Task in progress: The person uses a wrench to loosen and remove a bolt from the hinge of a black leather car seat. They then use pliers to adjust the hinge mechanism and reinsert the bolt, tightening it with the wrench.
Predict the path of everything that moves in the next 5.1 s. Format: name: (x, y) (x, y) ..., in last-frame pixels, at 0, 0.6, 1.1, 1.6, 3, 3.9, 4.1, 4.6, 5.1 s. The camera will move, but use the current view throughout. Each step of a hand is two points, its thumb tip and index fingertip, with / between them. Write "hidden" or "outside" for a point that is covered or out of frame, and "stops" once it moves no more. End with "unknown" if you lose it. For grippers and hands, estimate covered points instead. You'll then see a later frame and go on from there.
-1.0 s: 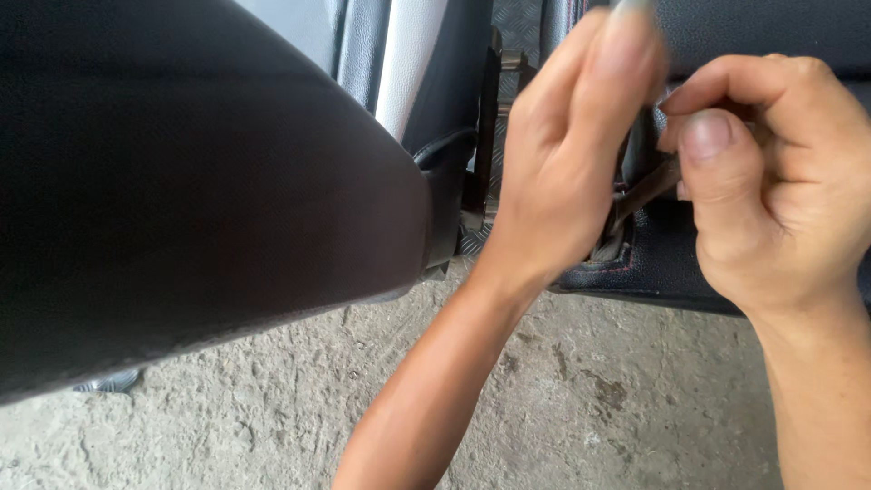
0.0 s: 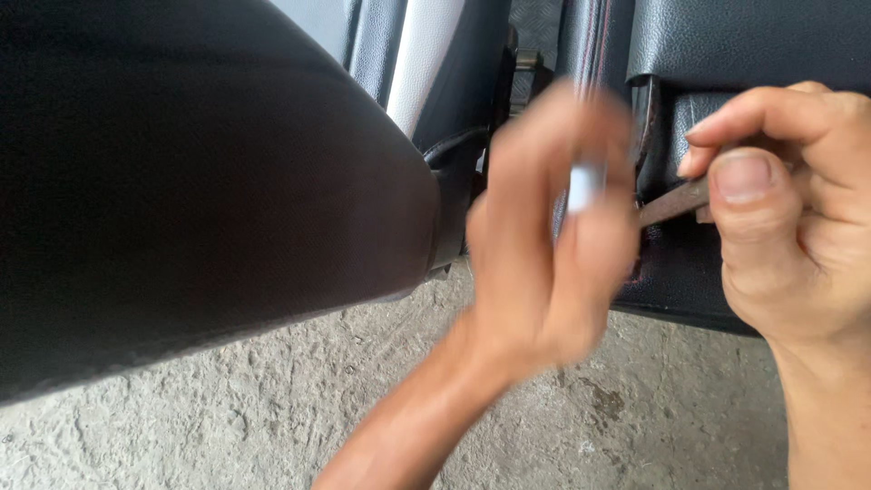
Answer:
silver wrench: (585, 191) (552, 315) (536, 267) (546, 333) (591, 205) (562, 25) (535, 39) (528, 52) (575, 336)
rusty brown wrench: (683, 200) (676, 188) (683, 180) (689, 181) (677, 189) (678, 183) (679, 185) (682, 184) (686, 180)
left hand: (599, 204)/(586, 165) (602, 444)/(564, 396) (598, 315)/(559, 230) (519, 433)/(506, 378) (663, 36)/(634, 55) (585, 37)/(601, 1) (562, 49)/(572, 43) (577, 80)/(573, 35) (613, 434)/(600, 360)
right hand: (727, 169)/(716, 143) (711, 122)/(703, 122) (725, 131)/(707, 116) (739, 118)/(722, 119) (703, 88)/(689, 100) (707, 87)/(686, 97) (709, 93)/(690, 102) (712, 94)/(692, 110) (722, 87)/(692, 105)

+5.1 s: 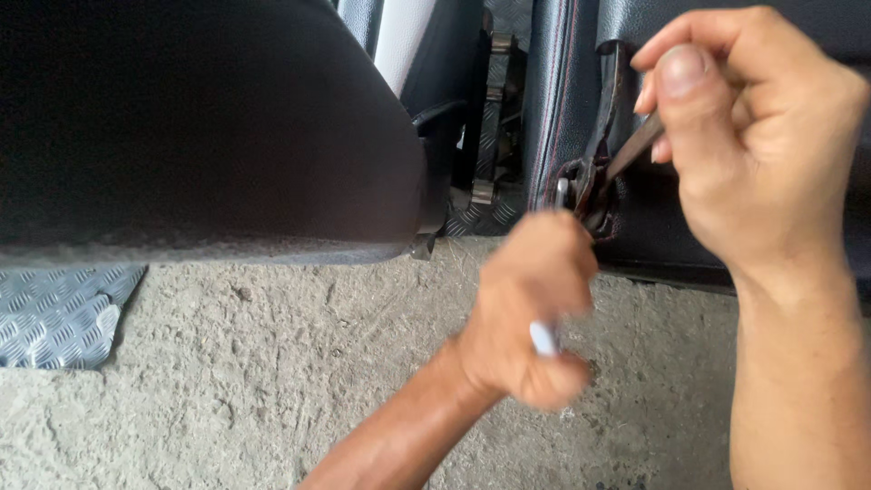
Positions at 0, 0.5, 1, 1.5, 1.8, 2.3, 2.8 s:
silver wrench: (551, 279) (542, 278) (542, 298) (543, 308) (558, 308) (431, 296) hidden
rusty brown wrench: (644, 136) (605, 148) (615, 149) stops
left hand: (587, 354)/(574, 304) (579, 380)/(541, 361) (578, 376)/(550, 355) (587, 400)/(555, 361) (607, 385)/(568, 355) (510, 267)/(499, 273) outside/(553, 37)
right hand: (670, 48)/(647, 69) outside/(641, 25) outside/(636, 23) outside/(627, 31) (675, 11)/(626, 35) (677, 26)/(630, 49) (674, 24)/(634, 57)

